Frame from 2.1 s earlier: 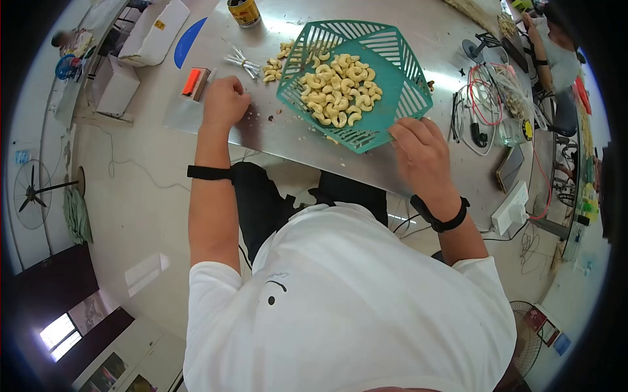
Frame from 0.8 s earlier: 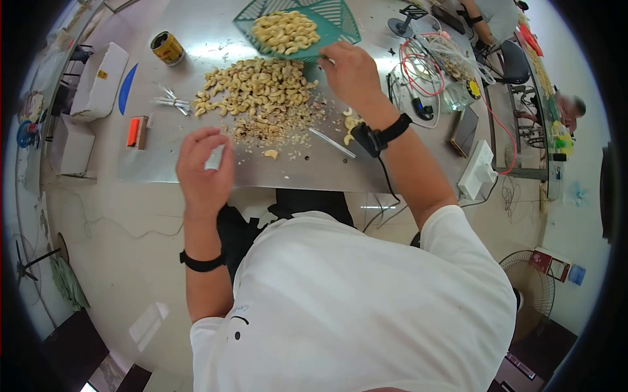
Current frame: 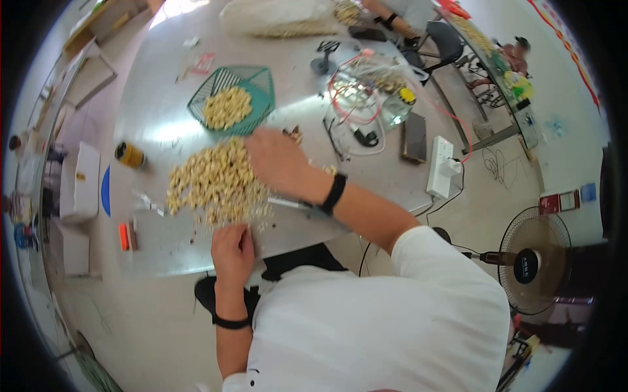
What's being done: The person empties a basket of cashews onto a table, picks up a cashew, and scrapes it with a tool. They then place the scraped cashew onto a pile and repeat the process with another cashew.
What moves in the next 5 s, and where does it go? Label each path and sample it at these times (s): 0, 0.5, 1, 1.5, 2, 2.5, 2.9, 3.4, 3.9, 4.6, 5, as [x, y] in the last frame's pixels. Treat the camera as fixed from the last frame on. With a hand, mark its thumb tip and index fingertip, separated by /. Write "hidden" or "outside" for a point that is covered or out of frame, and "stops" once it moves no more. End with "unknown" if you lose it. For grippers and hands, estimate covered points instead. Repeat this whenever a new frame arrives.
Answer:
small metal scraping knife: [289, 203] [282, 210] [276, 217] [269, 225] [260, 225] stops
pale cashew nut: [246, 232] [252, 229] [247, 229] [236, 227] stops
left hand: [247, 234]/[246, 229] [250, 231]/[248, 228] [248, 233]/[244, 227] [238, 228]/[235, 218] [238, 231]/[233, 223] [238, 234]/[232, 223] [238, 235]/[232, 225] stops
right hand: [258, 160]/[256, 153] [281, 208]/[282, 204] [279, 211]/[278, 201] [269, 227]/[265, 221] [260, 228]/[258, 222] stops

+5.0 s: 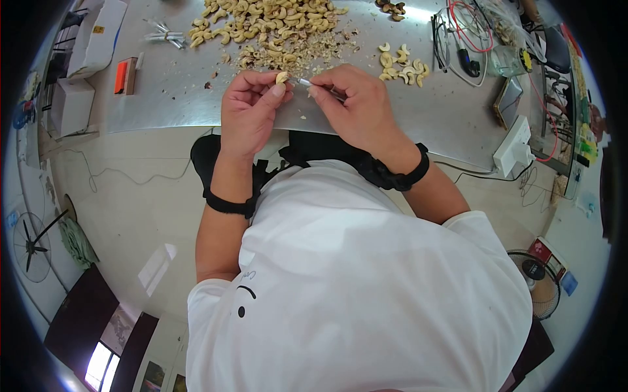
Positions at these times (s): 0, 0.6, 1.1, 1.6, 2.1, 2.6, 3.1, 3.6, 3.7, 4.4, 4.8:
small metal scraping knife: [319, 87] [314, 89] [312, 88] [319, 83] [318, 91] [321, 91] [317, 91] [319, 92] [319, 92] [313, 91] [306, 88]
left hand: [275, 88]/[273, 76] [268, 83]/[269, 70] [275, 84]/[273, 73] [283, 89]/[277, 79] [288, 90]/[281, 81] [289, 89]/[282, 81] [284, 89]/[277, 80] [288, 89]/[279, 83] [287, 88]/[279, 83] [264, 85]/[265, 73] [270, 94]/[271, 75]
right hand: [318, 91]/[320, 86] [313, 93]/[314, 87] [309, 92]/[311, 85] [319, 85]/[320, 79] [318, 95]/[319, 89] [321, 94]/[322, 88] [317, 97]/[318, 90] [320, 97]/[321, 91] [319, 96]/[320, 90] [312, 94]/[314, 89] [306, 91]/[307, 85]

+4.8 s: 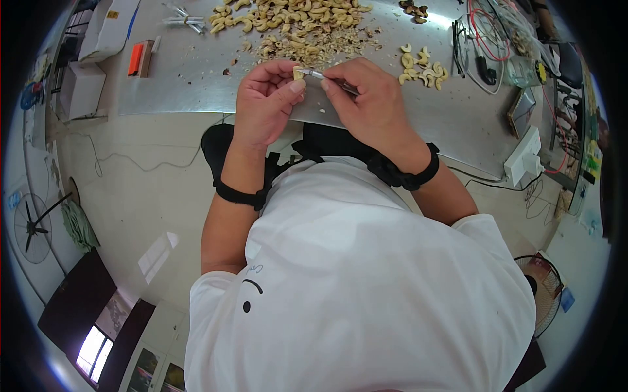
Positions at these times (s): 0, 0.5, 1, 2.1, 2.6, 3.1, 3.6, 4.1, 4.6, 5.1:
small metal scraping knife: [330, 80] [330, 82] [342, 76] [337, 83] [339, 80] [339, 80] [335, 78] [335, 81] [344, 75] [333, 86]
left hand: [293, 84]/[294, 65] [285, 79]/[299, 65] [287, 77]/[300, 66] [303, 81]/[304, 69] [297, 78]/[301, 67] [287, 74]/[291, 61] [278, 74]/[285, 58] stops
right hand: [330, 84]/[331, 78] [331, 87]/[333, 82] [342, 80]/[343, 73] [338, 85]/[340, 81] [338, 84]/[340, 78] [337, 84]/[340, 78] [333, 82]/[335, 74] [337, 86]/[338, 78] [343, 78]/[344, 72] [335, 90]/[336, 84]

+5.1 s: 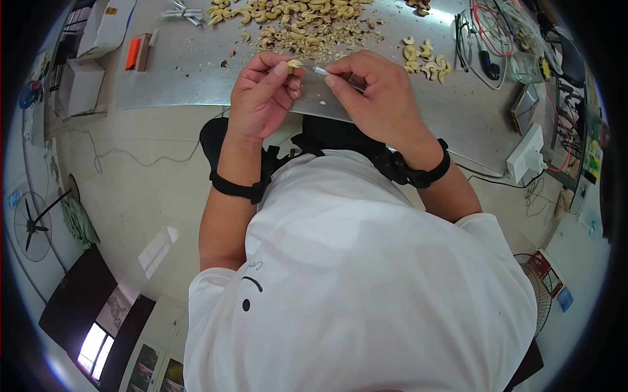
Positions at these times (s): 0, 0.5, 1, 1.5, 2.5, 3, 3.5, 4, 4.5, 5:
small metal scraping knife: [334, 76] [339, 66] [353, 70] [367, 51] [372, 74] [373, 73] [366, 75] [360, 80] [366, 80] [366, 83]
pale cashew nut: [294, 64] [297, 67] [323, 75] [330, 63] hidden hidden hidden hidden hidden hidden
cashew nut with brown skin patches: hidden hidden hidden hidden hidden [299, 26] [324, 55] [322, 63] [326, 66] [326, 73]
left hand: [277, 67]/[285, 63] [279, 69]/[286, 66] [327, 86]/[317, 65] [317, 80]/[309, 55] [291, 5]/outside [299, 29]/[300, 21] [328, 70]/[330, 45] [328, 79]/[327, 49] [331, 83]/[332, 54] [332, 87]/[333, 62]
right hand: [335, 80]/[336, 74] [337, 69]/[339, 62] [338, 80]/[340, 67] [335, 65]/[341, 65] [360, 92]/[354, 73] [367, 84]/[361, 72] [366, 81]/[357, 72] [362, 84]/[353, 76] [367, 84]/[360, 77] [366, 87]/[362, 82]

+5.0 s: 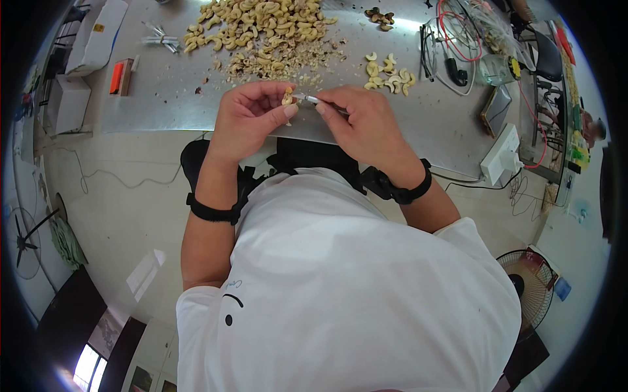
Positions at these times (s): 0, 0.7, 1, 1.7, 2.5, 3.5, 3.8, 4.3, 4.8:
left hand: [293, 110]/[294, 86] [282, 101]/[287, 79] stops

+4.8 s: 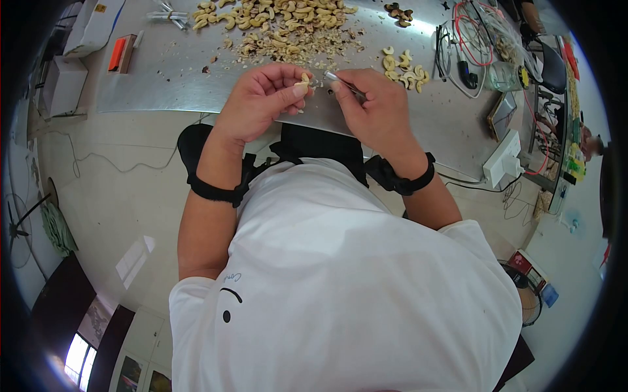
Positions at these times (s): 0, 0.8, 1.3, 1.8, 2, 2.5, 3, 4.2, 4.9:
small metal scraping knife: [344, 84] [338, 94] [338, 92] [341, 87] [337, 89] [339, 79] [339, 83] [336, 98] [331, 95]
left hand: [301, 88]/[308, 79] [308, 97]/[309, 78] [309, 92]/[308, 75] [308, 90]/[306, 77] [310, 91]/[305, 74] [311, 86]/[301, 82] [307, 89]/[300, 80] [298, 92]/[297, 69] [298, 97]/[298, 74]
right hand: [338, 87]/[340, 81] [335, 98]/[336, 94] [334, 97]/[334, 90] [335, 89]/[335, 83] [334, 93]/[335, 91] [334, 84]/[332, 81] [333, 87]/[329, 81] [331, 103]/[330, 101] [327, 99]/[328, 98]

